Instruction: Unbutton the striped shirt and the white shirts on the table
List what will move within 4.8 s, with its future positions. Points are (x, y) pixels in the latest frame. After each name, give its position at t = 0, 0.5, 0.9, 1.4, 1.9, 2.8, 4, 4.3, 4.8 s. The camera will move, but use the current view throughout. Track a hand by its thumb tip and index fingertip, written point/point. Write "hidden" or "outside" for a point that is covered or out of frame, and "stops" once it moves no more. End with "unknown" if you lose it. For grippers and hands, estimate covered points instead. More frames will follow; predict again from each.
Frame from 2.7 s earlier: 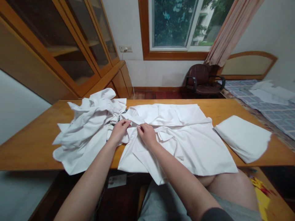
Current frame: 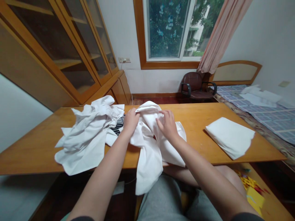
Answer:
white shirt: (152, 138) (157, 135) (155, 134) (159, 132) (159, 133) (155, 130) (101, 127) (86, 126) (87, 123)
left hand: (137, 113)/(138, 113) (138, 119)/(139, 117) (138, 123)/(138, 116) (158, 131)/(160, 123) (157, 130)/(160, 127) (153, 134)/(156, 127) unknown
right hand: (157, 120)/(157, 114) (156, 172)/(149, 159) (161, 140)/(162, 145) (161, 139)/(159, 137) (165, 137)/(164, 129) (166, 138)/(165, 140) (184, 137)/(182, 136) (199, 136)/(196, 135) (217, 137)/(219, 135)

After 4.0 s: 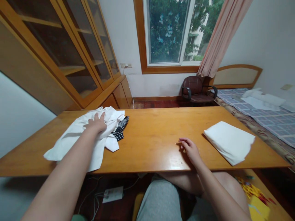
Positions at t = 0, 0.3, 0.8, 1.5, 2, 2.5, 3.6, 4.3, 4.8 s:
white shirt: (101, 131) (86, 130) (87, 127) (84, 131) stops
white shirt: (230, 141) (230, 141) (232, 138) (172, 132) (158, 143) (159, 144) (161, 138) (184, 139) (179, 145)
right hand: (182, 141)/(180, 141) (196, 141)/(194, 140) (216, 142)/(218, 140) (190, 129)/(187, 128) (162, 152)/(161, 142) (167, 148)/(161, 145) (166, 154)/(169, 134) (222, 145)/(233, 142) (185, 163)/(180, 161)

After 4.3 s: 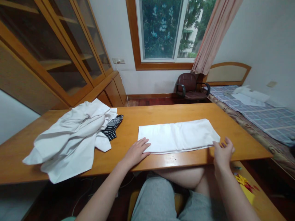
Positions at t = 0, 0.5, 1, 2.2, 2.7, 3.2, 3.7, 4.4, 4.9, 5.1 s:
white shirt: (177, 136) (173, 143) (156, 141) (174, 137) (180, 139) (171, 141) (173, 141) (172, 141) (176, 141) (177, 141)
left hand: (150, 153)/(151, 146) (144, 142)/(145, 143) (118, 124)/(118, 125) (176, 142)/(176, 140) (160, 123)/(158, 127) (131, 137)/(129, 142) (148, 138)/(148, 132) (118, 139)/(120, 136) (132, 137)/(133, 130) (129, 137)/(129, 128)
right hand: (213, 141)/(224, 137) (178, 159)/(174, 158) (175, 152)/(172, 145) (185, 138)/(183, 132) (194, 134)/(191, 129) (200, 132)/(197, 128) (202, 132)/(198, 128) (203, 132)/(200, 127) (208, 133)/(205, 128) (210, 133)/(207, 129)

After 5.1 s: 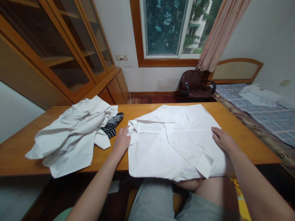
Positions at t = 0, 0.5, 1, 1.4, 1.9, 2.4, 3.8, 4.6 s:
left hand: (128, 135)/(129, 127) (136, 133)/(137, 133) (137, 131)/(133, 125) (137, 131)/(133, 125) (139, 132)/(134, 125) (140, 132)/(136, 127) (139, 129)/(133, 128) (141, 134)/(142, 131)
right hand: (214, 134)/(210, 130) (174, 131)/(171, 130) (141, 132)/(140, 132) (140, 133)/(141, 133) (141, 132)/(141, 133) (141, 131)/(141, 132) (142, 133)/(141, 128) (153, 127)/(151, 123)

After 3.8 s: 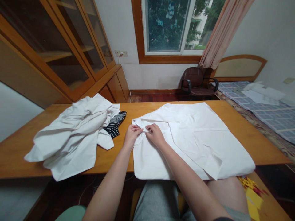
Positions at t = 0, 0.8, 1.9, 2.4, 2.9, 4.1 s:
left hand: (143, 129)/(137, 128) (144, 134)/(146, 130) (160, 133)/(160, 133) (159, 132)/(160, 132) (160, 131)/(160, 132) (158, 130)/(158, 132)
right hand: (146, 133)/(145, 128) (157, 126)/(155, 122) (163, 134)/(163, 133) (163, 132)/(162, 133) stops

